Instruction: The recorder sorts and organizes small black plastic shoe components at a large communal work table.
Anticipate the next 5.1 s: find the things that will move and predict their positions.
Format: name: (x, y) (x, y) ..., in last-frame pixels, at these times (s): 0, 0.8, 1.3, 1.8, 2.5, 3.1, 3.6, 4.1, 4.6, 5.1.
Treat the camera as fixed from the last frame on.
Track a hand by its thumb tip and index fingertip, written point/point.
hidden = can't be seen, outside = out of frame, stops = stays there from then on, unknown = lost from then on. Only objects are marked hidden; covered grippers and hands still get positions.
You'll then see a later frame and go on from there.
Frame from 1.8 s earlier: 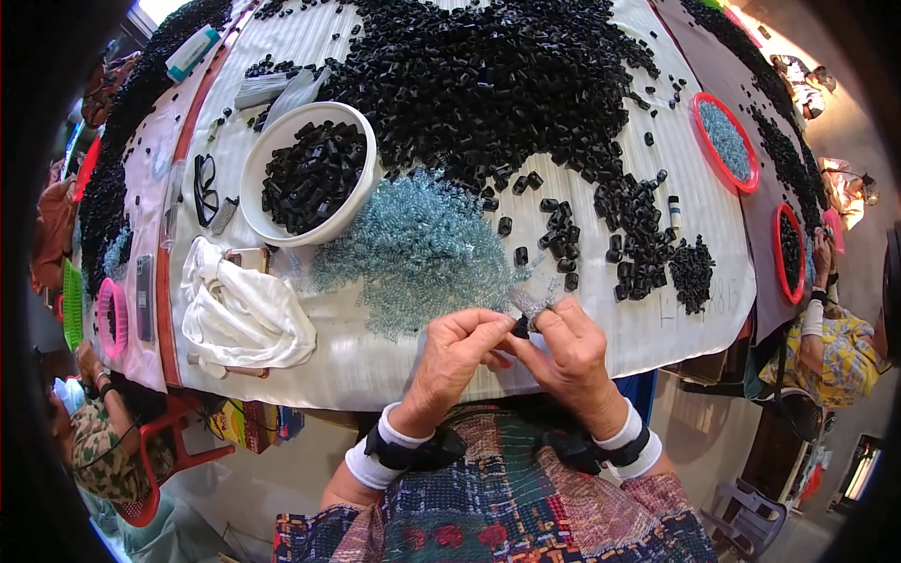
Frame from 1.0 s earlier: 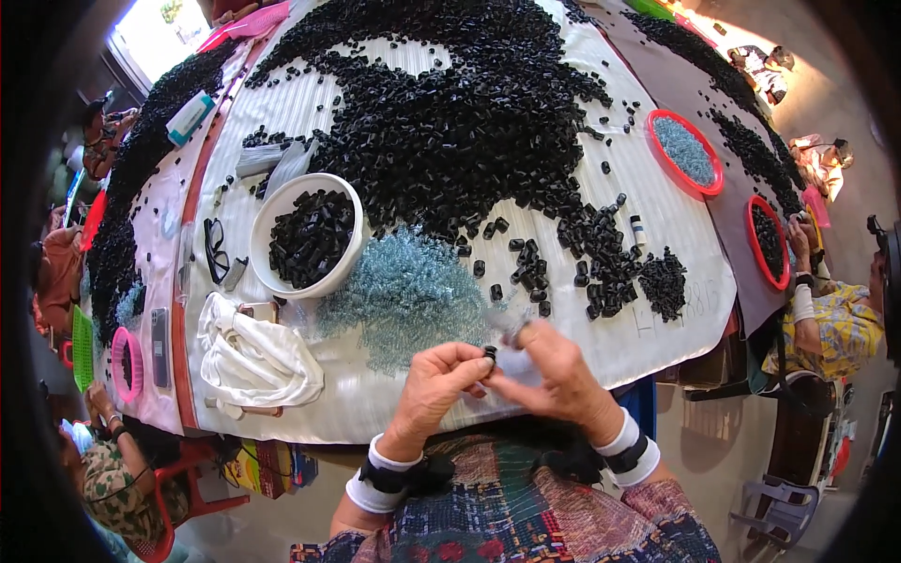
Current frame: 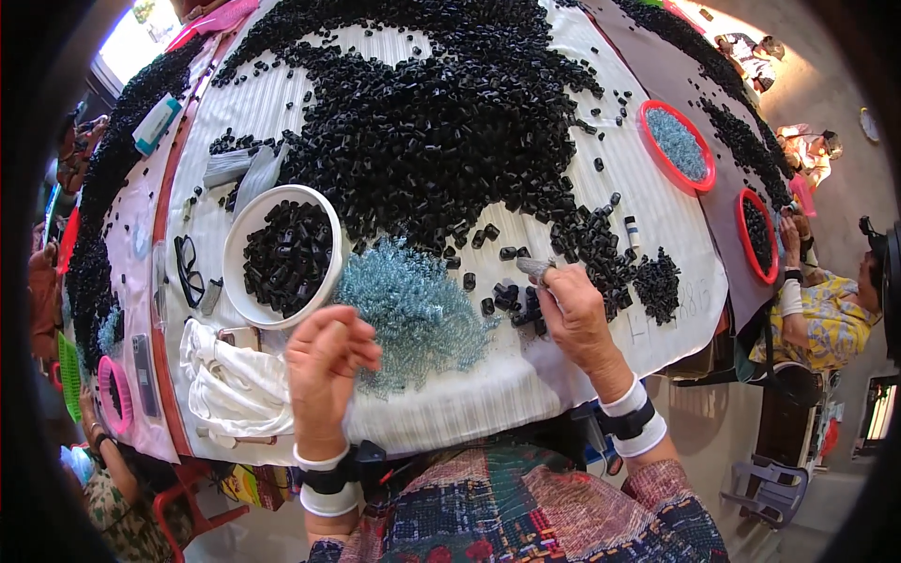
bundle of thin grey pins: (535, 267) (532, 265) (526, 265) (493, 253) (491, 356) (509, 300) (490, 341) (513, 330) (498, 344) (526, 338)
small black plastic cap: hidden hidden hidden hidden (477, 393) (463, 358) (483, 363) stops
left hand: (323, 325)/(339, 306) (461, 376)/(470, 369) (456, 373)/(463, 363) (456, 371)/(460, 362) (465, 391)/(468, 385) (453, 367)/(456, 354) (482, 375)/(479, 358) stops
right hand: (547, 290)/(541, 275) (536, 297)/(538, 275) (534, 292)/(530, 275) (510, 284)/(499, 263) (502, 388)/(495, 363) (514, 331)/(514, 314) (509, 376)/(498, 353) (506, 377)/(500, 353) (500, 368)/(496, 355) (520, 357)/(516, 339)

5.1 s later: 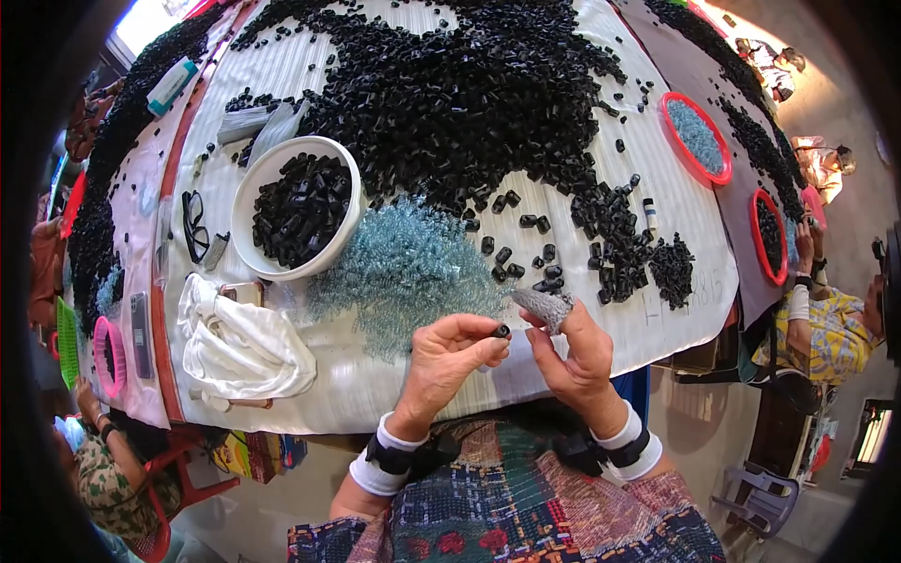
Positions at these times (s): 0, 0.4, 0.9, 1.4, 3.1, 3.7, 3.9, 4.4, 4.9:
bundle of thin grey pins: (543, 305) (557, 251) (524, 249) (528, 295) (505, 307) (502, 308) (505, 309) stops
left hand: (496, 343)/(496, 326) (491, 342)/(490, 328) (494, 344)/(492, 328) (494, 338)/(493, 323) stops
right hand: (535, 326)/(534, 305) (565, 274)/(562, 262) (541, 269)/(533, 257) (516, 322)/(516, 297) (510, 339)/(512, 324) (490, 347)/(509, 328) (496, 342)/(512, 322) (495, 343)/(514, 325) (495, 345)/(515, 331)

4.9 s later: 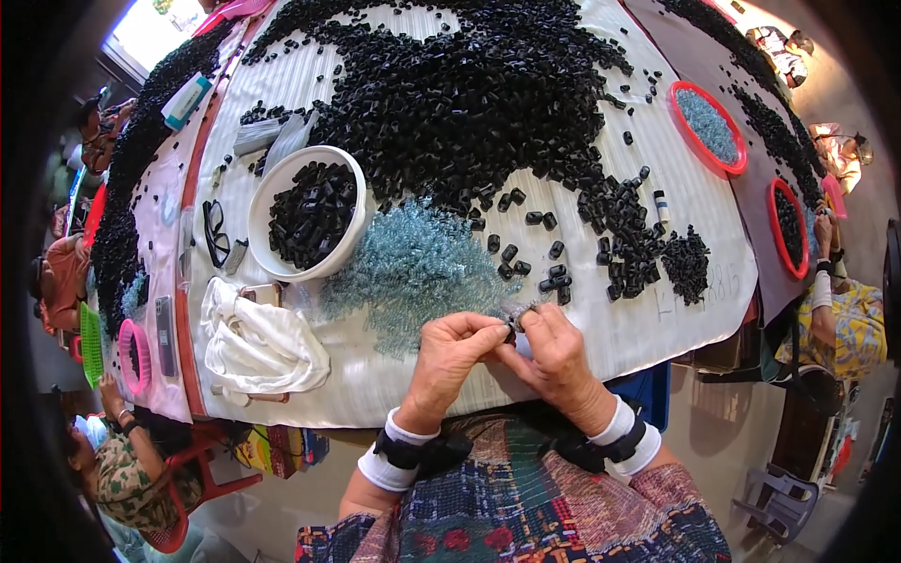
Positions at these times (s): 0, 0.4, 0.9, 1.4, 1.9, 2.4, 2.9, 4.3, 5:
bundle of thin grey pins: (517, 311) (513, 313) (514, 334) (513, 335) (562, 251) (549, 261) (501, 338) (547, 306) (550, 290)
small black plastic cap: (510, 334) (507, 333) (511, 356) (516, 361) hidden hidden hidden hidden hidden
small black plastic cap: hidden hidden hidden hidden hidden (549, 286) hidden (515, 336) (508, 341)
left hand: (500, 327)/(504, 327) (495, 327)/(500, 329) (502, 353)/(506, 354) (505, 358)/(509, 359) (314, 239)/(325, 235) (347, 255)/(359, 237) (491, 349)/(495, 338) (510, 347)/(510, 329) (503, 349)/(502, 338)
right hand: (504, 341)/(523, 327) (498, 340)/(517, 332) (503, 362)/(523, 353) (511, 370)/(524, 351) (561, 277)/(563, 258) (551, 294)/(557, 276) (511, 365)/(511, 344) (533, 337)/(531, 311) (546, 322)/(552, 303)

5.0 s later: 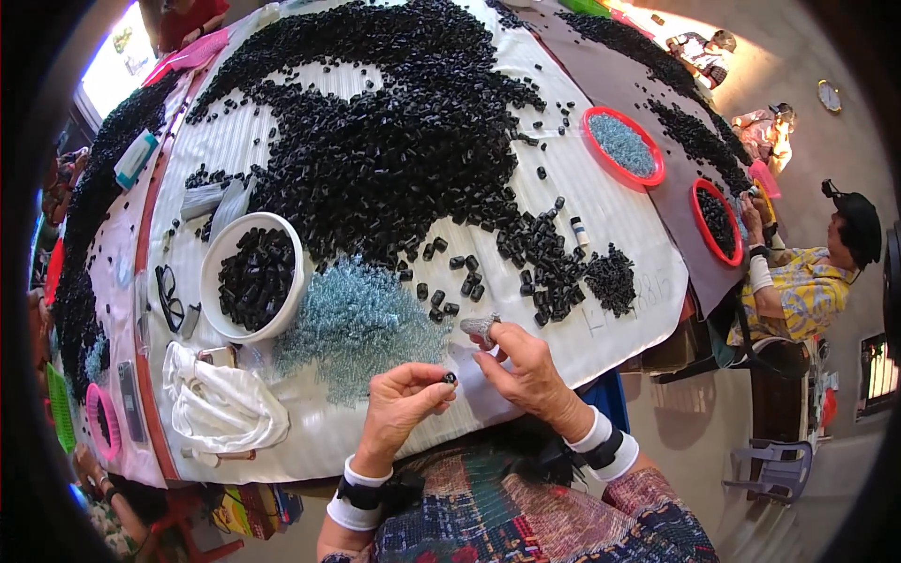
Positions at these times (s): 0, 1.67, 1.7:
bundle of thin grey pins: (480, 327) (519, 225) (516, 220)
right hand: (481, 356)/(483, 337) (526, 250)/(523, 234) (524, 248)/(521, 231)

